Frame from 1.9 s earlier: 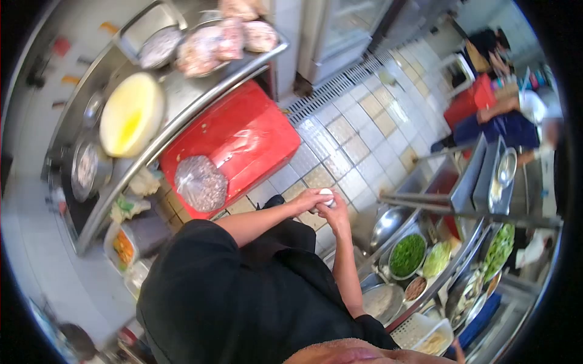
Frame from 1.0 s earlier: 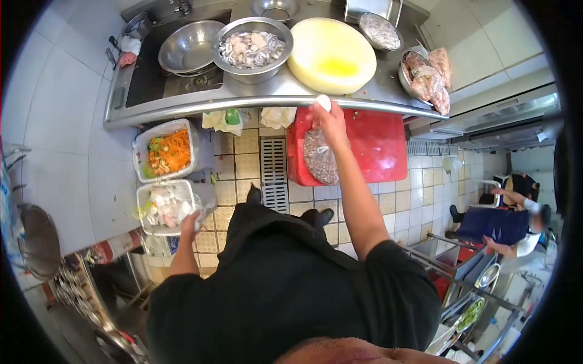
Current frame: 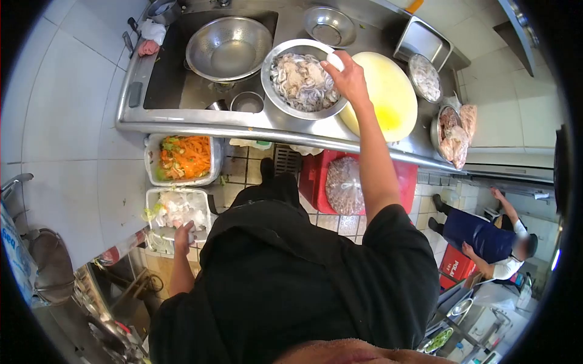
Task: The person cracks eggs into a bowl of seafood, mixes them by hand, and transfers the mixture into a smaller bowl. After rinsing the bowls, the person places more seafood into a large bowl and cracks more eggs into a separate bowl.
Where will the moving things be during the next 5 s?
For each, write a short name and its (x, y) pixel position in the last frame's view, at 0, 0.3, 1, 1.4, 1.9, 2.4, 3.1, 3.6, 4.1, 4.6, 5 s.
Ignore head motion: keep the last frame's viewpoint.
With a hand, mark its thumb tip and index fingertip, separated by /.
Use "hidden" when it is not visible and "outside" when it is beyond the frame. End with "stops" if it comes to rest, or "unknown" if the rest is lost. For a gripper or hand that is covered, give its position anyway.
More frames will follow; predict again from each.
white egg: (334, 61) (335, 50) outside (171, 157) stops
white egg: hidden hidden hidden (211, 171) (355, 120) (342, 100) (376, 15) (172, 170) stops
white egg: hidden hidden hidden (192, 202) (206, 188) (186, 204) (179, 216) (184, 158) (355, 117) (335, 84) (326, 43)
left hand: (192, 222)/(191, 222) (190, 216)/(190, 218) (191, 244)/(194, 247) (179, 193)/(186, 195) (211, 174)/(213, 176) (187, 188)/(189, 191) (169, 210)/(172, 207) (183, 158)/(175, 142) (209, 157)/(207, 150) (201, 164)/(198, 159) (189, 203)/(186, 201)
right hand: (325, 64)/(334, 57) (316, 51)/(327, 45) (283, 8)/(287, 2) (184, 215)/(179, 195) (337, 125)/(345, 122) (329, 91)/(340, 87) (296, 6)/outside (176, 174)/(168, 148) (342, 112)/(358, 107) (323, 82)/(334, 77) (309, 45)/(325, 35)

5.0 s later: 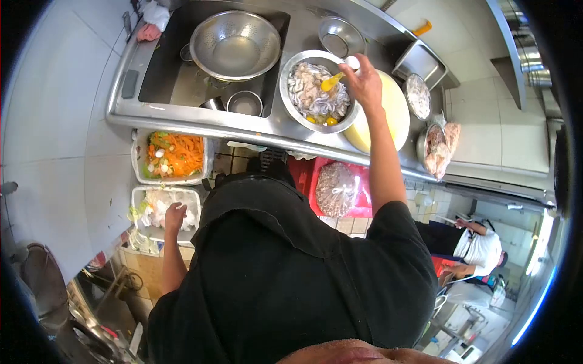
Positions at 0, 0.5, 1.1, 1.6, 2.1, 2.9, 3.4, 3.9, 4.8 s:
white egg: (352, 64) (309, 49) (175, 148) hidden hidden hidden hidden hidden hidden
left hand: (186, 206)/(181, 203) (186, 226)/(185, 227) (260, 113)/(254, 103) (302, 82)/(297, 67) (320, 68)/(318, 58) (335, 80)/(314, 67) (328, 81)/(315, 68) (327, 72)/(322, 76) (344, 75)/(341, 71)
right hand: (342, 66)/(355, 58) (282, 51)/(295, 27) (337, 81)/(341, 79) (317, 109)/(317, 87) (333, 84)/(336, 75) (315, 99)/(326, 94) (307, 101)/(317, 100) (311, 97)/(323, 87) (330, 91)/(333, 82)

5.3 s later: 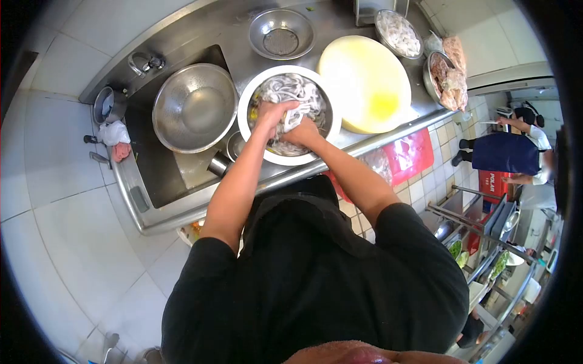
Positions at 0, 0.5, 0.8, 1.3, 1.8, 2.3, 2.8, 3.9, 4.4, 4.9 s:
raw seafood strips: (290, 109) (292, 107) (293, 107) (294, 106) (292, 110) (298, 101) (292, 111) (290, 105) (294, 96) (290, 108)
left hand: (293, 105)/(283, 102) (288, 96)/(273, 94) (291, 95)/(289, 87) (295, 101)/(293, 100) (295, 104)/(294, 108) (286, 95)/(285, 91) (295, 105)/(297, 109) (300, 99)/(301, 103) (288, 99)/(281, 96) (295, 94)/(298, 100)
right hand: (283, 135)/(289, 123) (290, 125)/(294, 110) (296, 107)/(298, 101) (289, 127)/(294, 120) (303, 114)/(304, 111) (306, 97)/(306, 80) (293, 146)/(295, 132) (292, 114)/(294, 115) (312, 97)/(314, 84) (297, 113)/(297, 100)

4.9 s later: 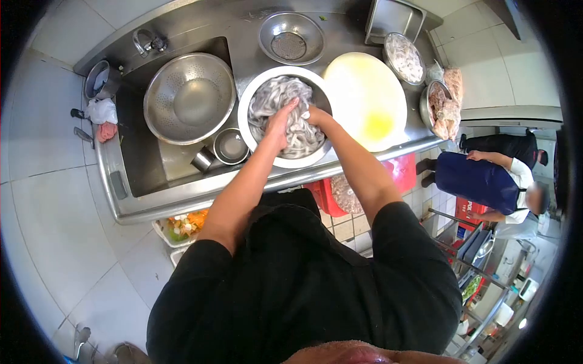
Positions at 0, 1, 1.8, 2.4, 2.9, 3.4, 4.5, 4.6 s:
left hand: (298, 102)/(298, 108) (293, 106)/(287, 107) (290, 110)/(291, 112) (288, 102)/(281, 99) (293, 105)/(291, 109) (298, 98)/(293, 86) (298, 96)/(293, 103) (283, 95)/(282, 101)
right hand: (292, 120)/(294, 107) (287, 119)/(283, 117) (287, 124)/(285, 128) (309, 108)/(306, 89) (281, 124)/(284, 117) (310, 98)/(312, 89) (305, 113)/(309, 102) (303, 109)/(306, 99)

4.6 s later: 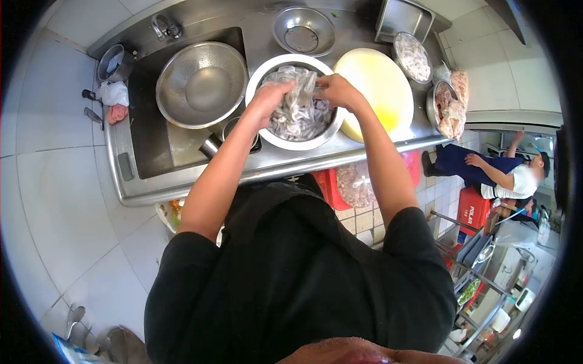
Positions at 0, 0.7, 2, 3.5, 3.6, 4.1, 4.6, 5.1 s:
left hand: (296, 80)/(295, 87) (295, 106)/(295, 101) (299, 94)/(300, 92) (301, 92)/(304, 98) (302, 94)/(303, 97) (292, 97)/(291, 98) (300, 104)/(299, 105) (282, 112)/(266, 97)
right hand: (315, 96)/(317, 88) (321, 111)/(314, 101) (297, 99)/(304, 93) (291, 94)/(289, 94) (293, 93)/(290, 97) (314, 117)/(319, 111) (297, 113)/(302, 104) (307, 87)/(293, 77)

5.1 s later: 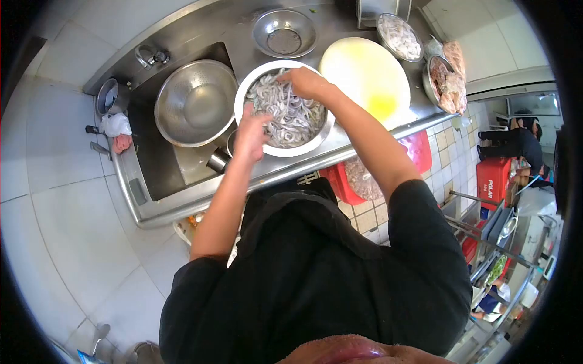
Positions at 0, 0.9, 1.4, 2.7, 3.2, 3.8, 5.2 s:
left hand: (270, 117)/(255, 105) (296, 127)/(294, 125) (268, 94)/(269, 94) (299, 106)/(296, 107) (288, 93)/(282, 99) (295, 93)/(281, 84) (291, 90)/(281, 82)
right hand: (293, 88)/(278, 81) (300, 154)/(302, 141) (296, 93)/(293, 94) (291, 117)/(290, 108) (302, 115)/(310, 110) (288, 119)/(294, 110) (296, 117)/(306, 107)

